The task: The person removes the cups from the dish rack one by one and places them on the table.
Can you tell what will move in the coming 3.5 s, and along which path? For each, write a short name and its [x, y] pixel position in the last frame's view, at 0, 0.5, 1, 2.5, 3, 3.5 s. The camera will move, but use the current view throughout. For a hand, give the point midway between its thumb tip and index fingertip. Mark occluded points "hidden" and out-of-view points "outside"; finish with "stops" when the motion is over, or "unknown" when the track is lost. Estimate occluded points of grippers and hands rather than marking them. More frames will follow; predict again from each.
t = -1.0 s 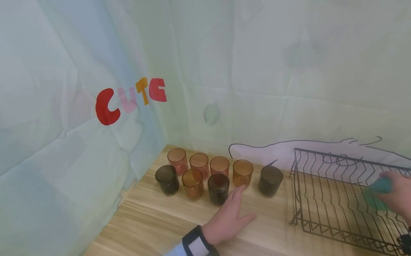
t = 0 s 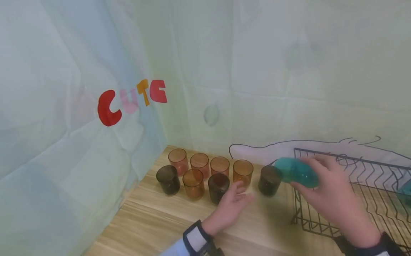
teal translucent cup: [296, 173] [270, 184] [261, 192] [249, 192] [245, 191] [241, 188]
right hand: [286, 172] [261, 184] [252, 192] [251, 204] [253, 207] [255, 206]

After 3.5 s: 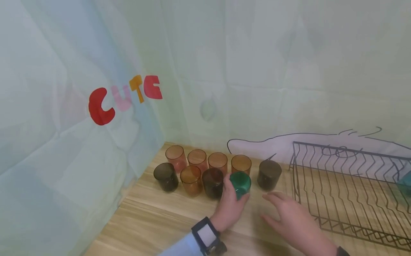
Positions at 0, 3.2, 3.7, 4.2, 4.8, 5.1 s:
teal translucent cup: [405, 186] hidden hidden hidden [316, 166] [293, 175]
left hand: [231, 181] [259, 214] [258, 215] [257, 211] [257, 199] [255, 191]

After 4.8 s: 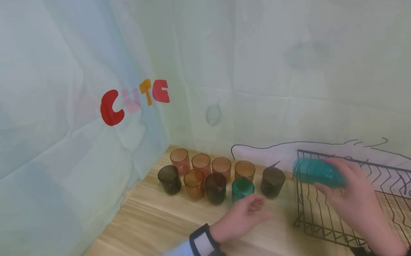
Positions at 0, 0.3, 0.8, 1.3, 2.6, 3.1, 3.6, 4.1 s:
teal translucent cup: [319, 173] [296, 180] [275, 189] [271, 193] [265, 191] [270, 194] [276, 200] [275, 201]
left hand: [259, 204] [258, 196] [252, 185] [251, 183] [257, 184] [262, 189] [267, 194] [267, 195]
right hand: [311, 170] [289, 181] [269, 192] [265, 196] [270, 197] [278, 196] [280, 197] [281, 198]

